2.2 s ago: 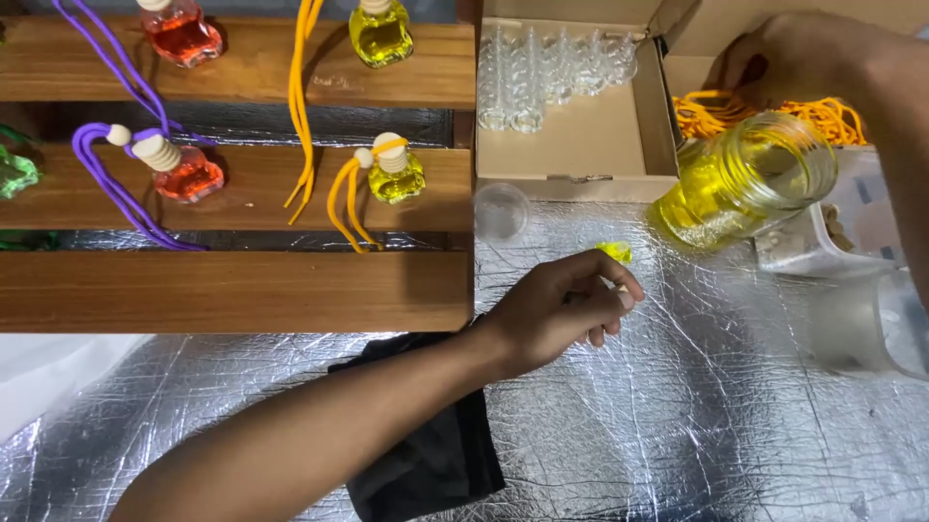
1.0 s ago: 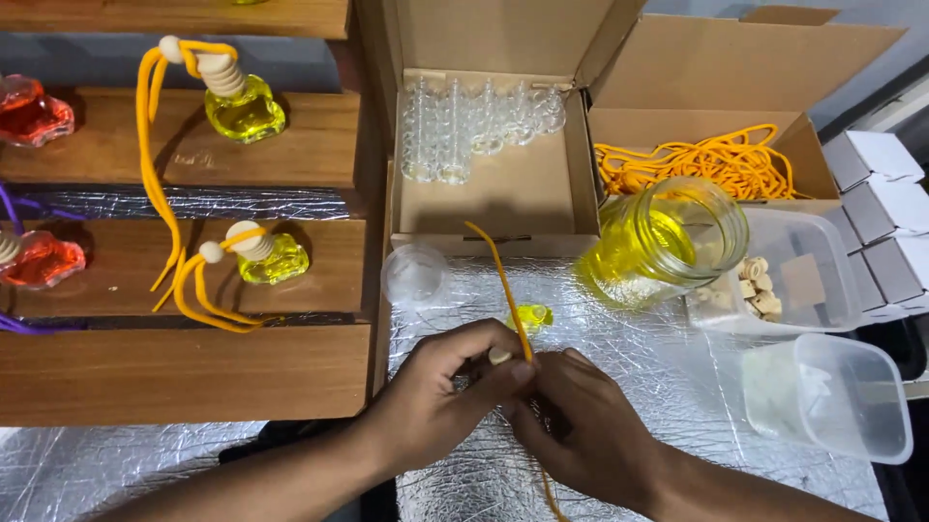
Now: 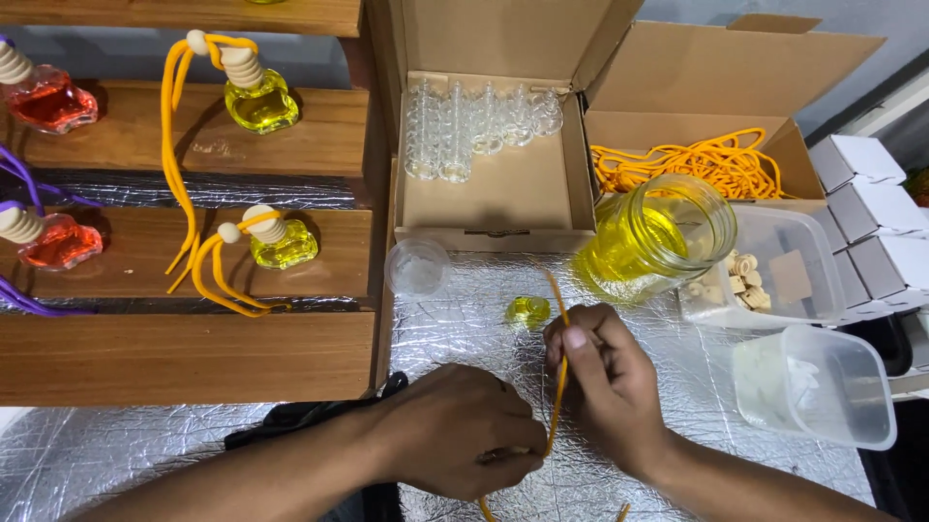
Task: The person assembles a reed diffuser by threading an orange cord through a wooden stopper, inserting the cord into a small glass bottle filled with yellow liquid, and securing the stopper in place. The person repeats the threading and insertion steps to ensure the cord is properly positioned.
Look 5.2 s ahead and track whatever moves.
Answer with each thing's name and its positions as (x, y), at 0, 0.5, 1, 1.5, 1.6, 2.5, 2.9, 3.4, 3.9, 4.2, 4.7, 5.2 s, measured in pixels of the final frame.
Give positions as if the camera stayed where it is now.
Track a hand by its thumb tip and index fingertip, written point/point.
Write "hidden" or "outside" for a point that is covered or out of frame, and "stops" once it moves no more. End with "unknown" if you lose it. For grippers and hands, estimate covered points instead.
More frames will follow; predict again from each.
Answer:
orange cord: (555, 418) (555, 428) (547, 469) (532, 467) (529, 463) (526, 463) (521, 463) (521, 469) (521, 470) (519, 468) (515, 465) (512, 468)
wooden stopper: hidden hidden hidden (487, 316) (493, 317) (510, 325) (512, 326) (513, 326) (525, 353) (524, 351) (523, 348) (516, 341)
left hand: (536, 456)/(526, 457) (530, 499)/(511, 487) (535, 382)/(544, 372) (492, 326)/(519, 313) (504, 330)/(508, 327) (519, 344)/(508, 330) (520, 342)/(511, 332) (517, 340)/(511, 319) (521, 361)/(514, 347) (521, 362)/(505, 346) (516, 356)/(501, 344) (514, 355)/(502, 339)
right hand: (573, 336)/(559, 350) (562, 316)/(559, 333) (554, 327)/(547, 343) (547, 338)/(550, 329) (546, 343)/(562, 337) (545, 344)/(554, 332) (546, 340)/(556, 330) (533, 339)/(526, 325) (542, 347)/(530, 329) (540, 347)/(529, 333) (537, 341)/(527, 323) (535, 346)/(526, 327)

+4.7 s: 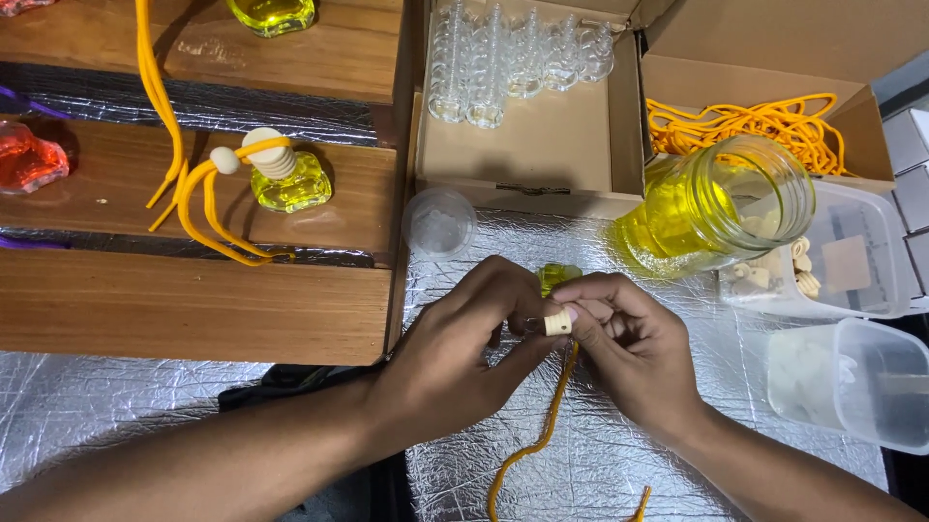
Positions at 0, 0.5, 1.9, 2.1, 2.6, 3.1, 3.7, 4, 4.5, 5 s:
wooden stopper: (557, 323) (551, 315) (555, 297) (552, 297) (563, 310) (565, 306) (562, 310) (562, 309) (547, 308) (547, 305)
left hand: (553, 334)/(538, 319) (553, 332)/(539, 313) (539, 297)/(538, 293) (536, 296)/(530, 297) (525, 319)/(529, 308) (531, 294)/(546, 302) (547, 309)/(550, 307) (544, 307)/(546, 303) (528, 298)/(544, 292) (526, 294)/(536, 289)
right hand: (569, 315)/(559, 294) (568, 322)/(558, 299) (573, 313)/(576, 296) (572, 322)/(568, 292) (559, 332)/(558, 314) (560, 325)/(561, 313) (557, 322)/(558, 317) (555, 321)/(554, 307) (579, 284)/(570, 231) (559, 291)/(579, 230)

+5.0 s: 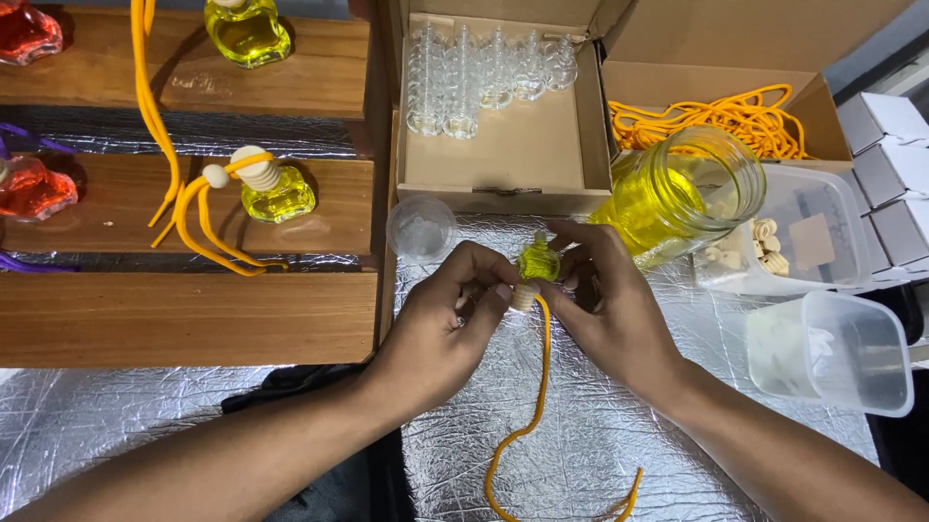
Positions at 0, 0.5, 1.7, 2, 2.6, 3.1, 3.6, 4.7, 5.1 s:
orange cord: (531, 426) (528, 428) (525, 410) (521, 395) (533, 374) (535, 375) (533, 373) (548, 353) (551, 350)
wooden stopper: (524, 296) (524, 303) (546, 288) (563, 280) (570, 277) (549, 290) (553, 286) (565, 279) (564, 279)
left hand: (504, 287)/(514, 282) (508, 291)/(516, 287) (516, 291)/(534, 285) (521, 307)/(548, 276) (521, 356)/(567, 275) (530, 302)/(541, 289) (530, 310)/(545, 286) (536, 351)/(568, 272) (535, 322)/(558, 277)
right hand: (538, 285)/(552, 226) (537, 268)/(547, 237) (552, 293)/(552, 272) (569, 281)/(567, 264) (576, 272)/(576, 257) (555, 294)/(561, 278) (557, 289)/(564, 279) (571, 271)/(582, 275) (567, 272)/(582, 278)

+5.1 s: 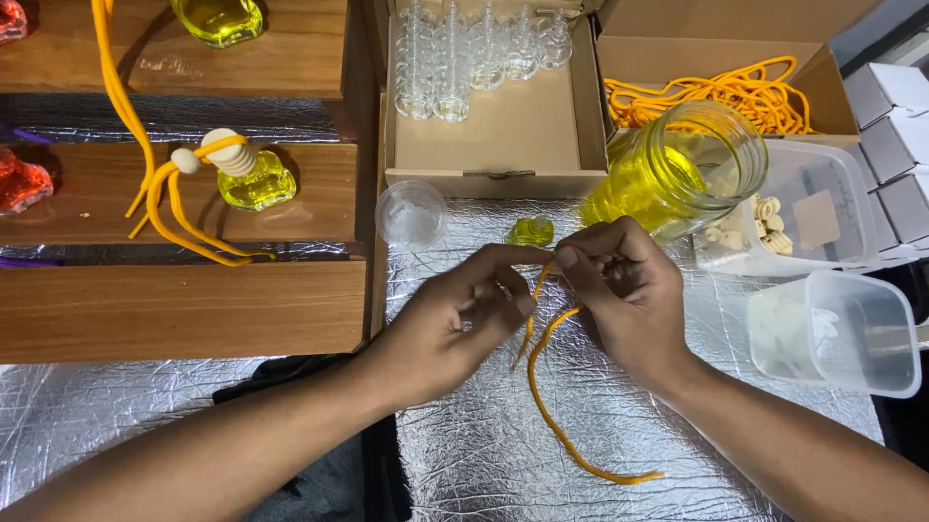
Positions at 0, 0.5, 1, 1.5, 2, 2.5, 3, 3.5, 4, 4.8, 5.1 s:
orange cord: (546, 336) (550, 331) (560, 330) (570, 319) (571, 320) (563, 333) (571, 322) (577, 313) (570, 309) (571, 296) (583, 292)
wooden stopper: (559, 264) (547, 273) (559, 267) (566, 263) (560, 263) (541, 280) (552, 270) (557, 265) (556, 265) (581, 245) (578, 243)
left hand: (529, 308)/(552, 262) (527, 294)/(539, 268) (527, 314)/(555, 259) (527, 342)/(560, 247) (534, 323)/(557, 260) (528, 294)/(534, 280) (524, 304)/(546, 260) (520, 319)/(552, 255) (526, 310)/(543, 263) (546, 344)/(578, 336) (555, 420)/(565, 432)
right hand: (562, 257)/(577, 262) (553, 271)/(566, 273) (567, 257)/(579, 267) (572, 252)/(588, 265) (566, 256)/(581, 267) (547, 280)/(557, 278) (557, 261)/(574, 270) (565, 257)/(579, 264) (565, 261)/(580, 270) (591, 234)/(593, 233) (592, 232)/(595, 230)

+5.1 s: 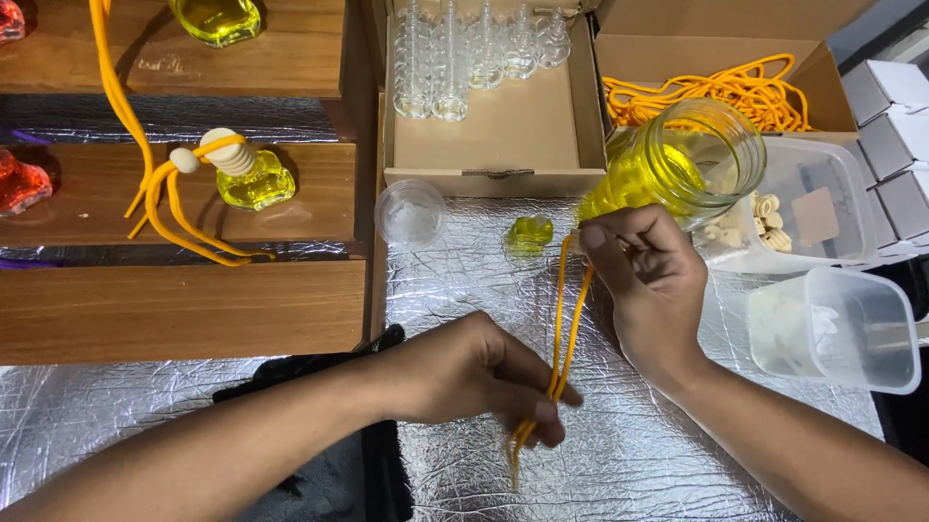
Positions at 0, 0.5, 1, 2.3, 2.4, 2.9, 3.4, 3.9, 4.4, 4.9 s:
orange cord: (584, 290) (581, 298) (563, 309) (559, 287) (563, 287) (580, 285) (579, 287) (560, 315) (562, 304) (551, 327)
wooden stopper: (578, 241) (562, 253) (542, 270) (562, 255) (566, 252) (569, 241) (565, 243) (538, 279) (543, 269) (532, 304)
left hand: (556, 418)/(566, 430) (558, 354)/(579, 352) (524, 291)/(532, 260) (530, 303)/(560, 313) (543, 325)/(562, 335) (552, 423)/(567, 418) (553, 439)/(554, 445) (523, 289)/(532, 266) (519, 285)/(528, 266) (520, 297)/(574, 263)
right hand: (592, 230)/(594, 228) (568, 242)/(570, 239) (547, 257)/(547, 244) (576, 245)/(587, 253) (579, 243)/(588, 252) (582, 233)/(591, 241) (580, 234)/(592, 247) (549, 276)/(558, 270) (554, 265)/(565, 262) (546, 297)/(548, 286)

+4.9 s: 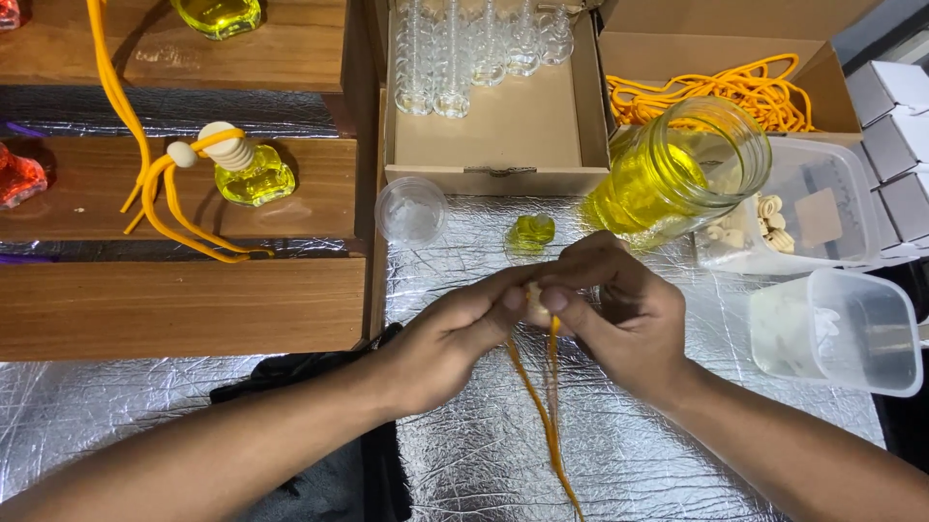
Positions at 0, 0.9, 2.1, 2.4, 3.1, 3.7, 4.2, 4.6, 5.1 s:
orange cord: (555, 328) (576, 285) (564, 307) (570, 304) (545, 328) (570, 288) (559, 298) (563, 298) (552, 311)
wooden stopper: (536, 304) (567, 245) (542, 270) (550, 263) (525, 304) (568, 245) (546, 262) (546, 263) (535, 277)
left hand: (524, 297)/(579, 264) (553, 440)/(560, 438) (517, 281)/(533, 256) (517, 286)/(537, 256) (511, 278)/(536, 245) (545, 339)/(574, 314) (551, 455)/(553, 463) (560, 432)/(576, 438) (517, 272)/(520, 271)
right hand: (550, 297)/(552, 287) (581, 237)/(591, 246) (541, 261)/(543, 257) (551, 253)/(553, 251) (527, 293)/(528, 283) (583, 231)/(585, 238) (556, 252)/(566, 257) (556, 254)/(564, 256) (546, 274)/(554, 272)

